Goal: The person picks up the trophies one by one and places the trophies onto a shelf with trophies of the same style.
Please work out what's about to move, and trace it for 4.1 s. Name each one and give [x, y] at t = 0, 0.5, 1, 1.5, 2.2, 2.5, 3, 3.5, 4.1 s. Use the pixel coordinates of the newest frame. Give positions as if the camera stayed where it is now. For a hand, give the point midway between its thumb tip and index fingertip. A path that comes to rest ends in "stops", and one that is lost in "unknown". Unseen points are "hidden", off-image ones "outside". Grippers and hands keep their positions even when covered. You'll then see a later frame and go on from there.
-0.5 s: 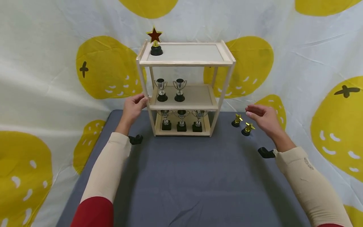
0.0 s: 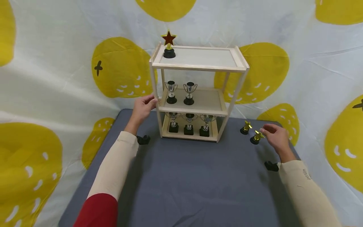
gold and red star trophy: [257, 137] [256, 138] [256, 138] [257, 139] [261, 130] [264, 125] [269, 116] [270, 108] [261, 99]
right hand: [267, 127] [265, 133] [264, 135] [266, 135] [270, 127] [273, 122] [279, 112] [280, 103] [271, 92]

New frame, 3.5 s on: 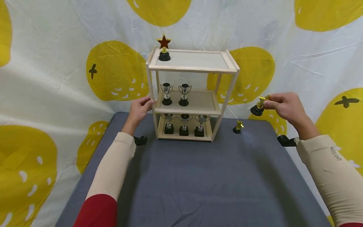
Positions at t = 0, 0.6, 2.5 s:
gold and red star trophy: [260, 106] [252, 98] hidden
right hand: [269, 102] [260, 92] unknown

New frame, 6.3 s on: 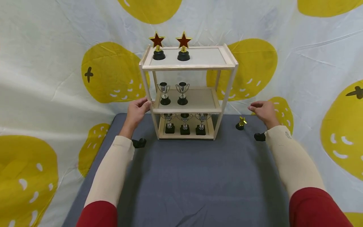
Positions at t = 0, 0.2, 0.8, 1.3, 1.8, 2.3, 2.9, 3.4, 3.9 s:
gold and red star trophy: [241, 124] [241, 124] [241, 124] [241, 124] [246, 118] [253, 97] [259, 80] [253, 65] [243, 44]
right hand: [254, 106] [254, 112] [248, 121] [251, 121] [255, 114] [264, 92] [272, 70] [267, 55] [256, 36]

